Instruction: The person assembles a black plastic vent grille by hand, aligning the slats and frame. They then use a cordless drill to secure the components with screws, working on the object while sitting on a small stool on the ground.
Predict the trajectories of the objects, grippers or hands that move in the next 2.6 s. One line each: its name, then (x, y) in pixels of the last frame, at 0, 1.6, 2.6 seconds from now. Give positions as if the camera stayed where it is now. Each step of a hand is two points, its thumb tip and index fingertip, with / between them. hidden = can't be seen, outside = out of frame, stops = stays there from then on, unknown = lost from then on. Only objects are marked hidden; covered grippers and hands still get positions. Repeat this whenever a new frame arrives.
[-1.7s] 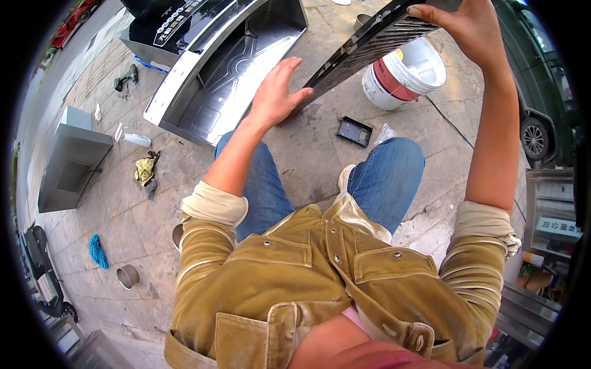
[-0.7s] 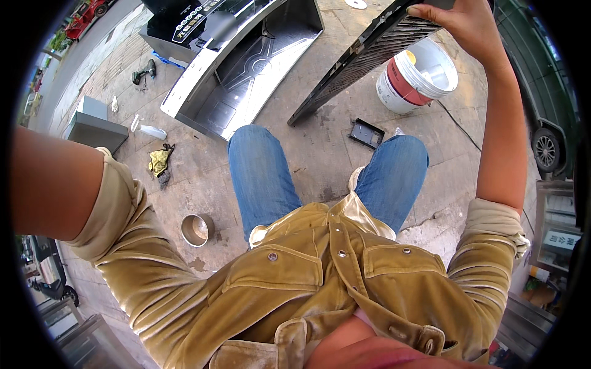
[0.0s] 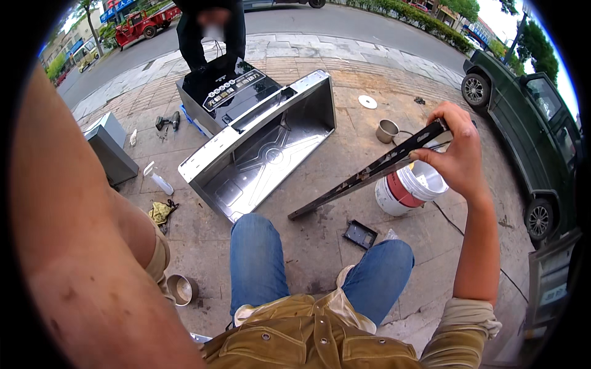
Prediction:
black slatted vent grille: (379, 169) (358, 180) (341, 181)
left hand: (249, 230)/(260, 188) (35, 209)/(38, 136) (163, 105)/(165, 104)
right hand: (416, 156)/(434, 125) (414, 148)/(427, 117) (411, 144)/(416, 112)

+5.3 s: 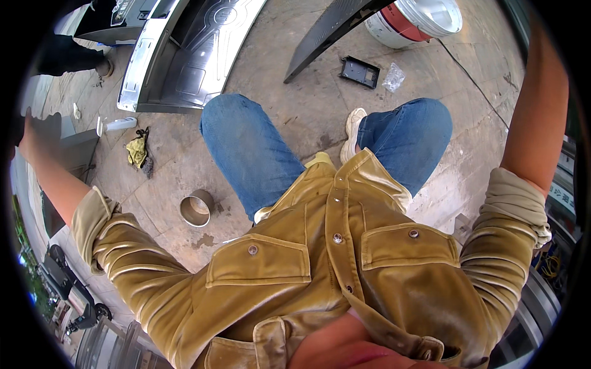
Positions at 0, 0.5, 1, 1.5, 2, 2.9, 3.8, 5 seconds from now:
black slatted vent grille: hidden hidden (438, 52) (445, 59) (416, 61) (400, 86) (379, 40) (367, 36)
teal and black cordless drill: hidden (101, 22) (238, 17) (309, 34) (327, 113) (323, 114) stops
left hand: (34, 116)/(32, 122) (123, 8)/(108, 7) (275, 62)/(249, 39) (328, 71)/(300, 53) (336, 134)/(324, 134) (366, 70)/(369, 56) (326, 6)/(330, 4) (316, 102)/(306, 109)

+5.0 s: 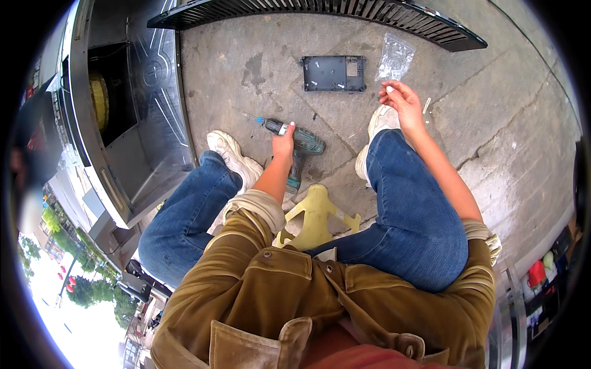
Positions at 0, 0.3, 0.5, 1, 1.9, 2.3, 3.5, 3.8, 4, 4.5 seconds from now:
black slatted vent grille: (319, 6) (319, 6) (319, 6) (319, 6) (319, 6) (319, 6) (332, 5) (332, 12) stops
teal and black cordless drill: (299, 145) (297, 141) (345, 103) (445, 130) (451, 143) (449, 145) (532, 174) (534, 161) (538, 159) (537, 151)
left hand: (293, 125)/(288, 133) (279, 114)/(283, 122) (302, 67)/(321, 72) (336, 85)/(330, 81) (327, 50)/(331, 50) (327, 44)/(331, 45) (438, 27)/(443, 12) (437, 38)/(434, 32) (437, 42)/(434, 35) (437, 46)/(436, 40)
right hand: (388, 88)/(381, 84) (364, 132)/(358, 111) (350, 149)/(343, 104) (441, 131)/(446, 101) (441, 160)/(443, 143) (437, 163)/(440, 144) (516, 184)/(516, 176) (517, 173)/(518, 166) (521, 173)/(524, 164) (520, 164)/(524, 158)

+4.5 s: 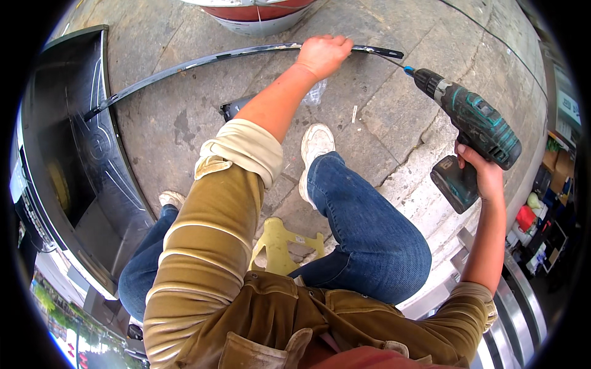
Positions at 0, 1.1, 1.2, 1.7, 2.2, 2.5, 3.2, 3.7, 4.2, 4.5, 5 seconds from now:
black slatted vent grille: (242, 52) (240, 52) (240, 52) (239, 53) (239, 54) (238, 53) (238, 53) (238, 52) (237, 53) (233, 50) (212, 47)
teal and black cordless drill: (476, 127) (476, 123) (476, 121) (478, 114) (477, 105) (477, 103) (475, 98) (474, 97) (475, 106) (456, 140) (436, 148)
left hand: (347, 53)/(344, 47) (346, 54)/(346, 47) (346, 54)/(346, 47) (348, 54)/(346, 48) (348, 54)/(347, 49) (347, 52)/(346, 48) (348, 52)/(347, 46) (347, 52)/(347, 46) (348, 51)/(346, 46) (342, 42)/(347, 35) (247, 77)/(255, 65)
right hand: (459, 148)/(462, 140) (461, 144)/(462, 137) (461, 142)/(463, 136) (462, 139)/(464, 134) (466, 134)/(468, 131) (467, 131)/(469, 130) (467, 127)/(469, 125) (464, 125)/(467, 122) (464, 131)/(465, 126) (435, 150)/(436, 130) (418, 160)/(417, 137)

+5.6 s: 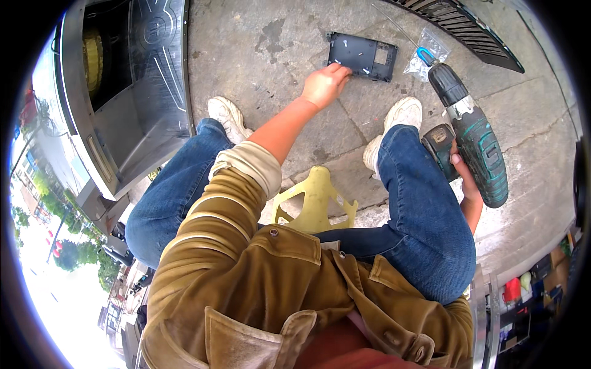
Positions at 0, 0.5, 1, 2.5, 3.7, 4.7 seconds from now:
black slatted vent grille: (443, 18) (443, 18) (443, 18) outside (365, 21) (337, 30)
teal and black cordless drill: (473, 146) (469, 141) (480, 125) (505, 106) (412, 98) (303, 52)
left hand: (347, 81)/(349, 74) (355, 49)/(354, 47) (187, 31)/(201, 23) outside (231, 53)/(227, 41) (238, 61)/(233, 52)
right hand: (452, 155)/(456, 142) (449, 158)/(454, 139) (455, 157)/(460, 137) (439, 169)/(450, 91) (389, 147)/(400, 105) (309, 118)/(310, 80)

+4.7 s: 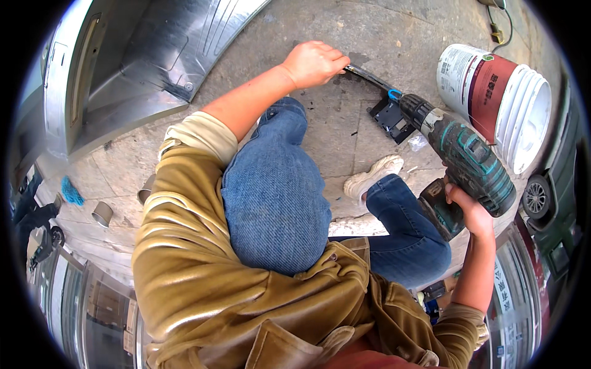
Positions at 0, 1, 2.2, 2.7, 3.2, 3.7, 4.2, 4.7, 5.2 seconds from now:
black slatted vent grille: (374, 80) (363, 76) (358, 74) (391, 90) (428, 114) (418, 119) (434, 123) (446, 125) (476, 158)
teal and black cordless drill: (462, 161) (445, 137) (437, 144) (489, 201) (480, 262) (438, 198) (427, 197) (416, 195) (433, 210)
left hand: (339, 72)/(344, 63) (337, 74)/(343, 65) (339, 73)/(344, 64) (339, 70)/(344, 59) (324, 64)/(329, 53) (350, 76)/(364, 72) (364, 55)/(371, 52) (394, 62)/(402, 55) (491, 148)/(497, 131)
right hand: (449, 189)/(448, 168) (457, 173)/(463, 145) (446, 173)/(450, 145) (471, 219)/(480, 202) (470, 249)/(481, 250) (431, 184)/(433, 187) (425, 184)/(424, 189) (402, 179)/(406, 187) (445, 216)/(444, 206)

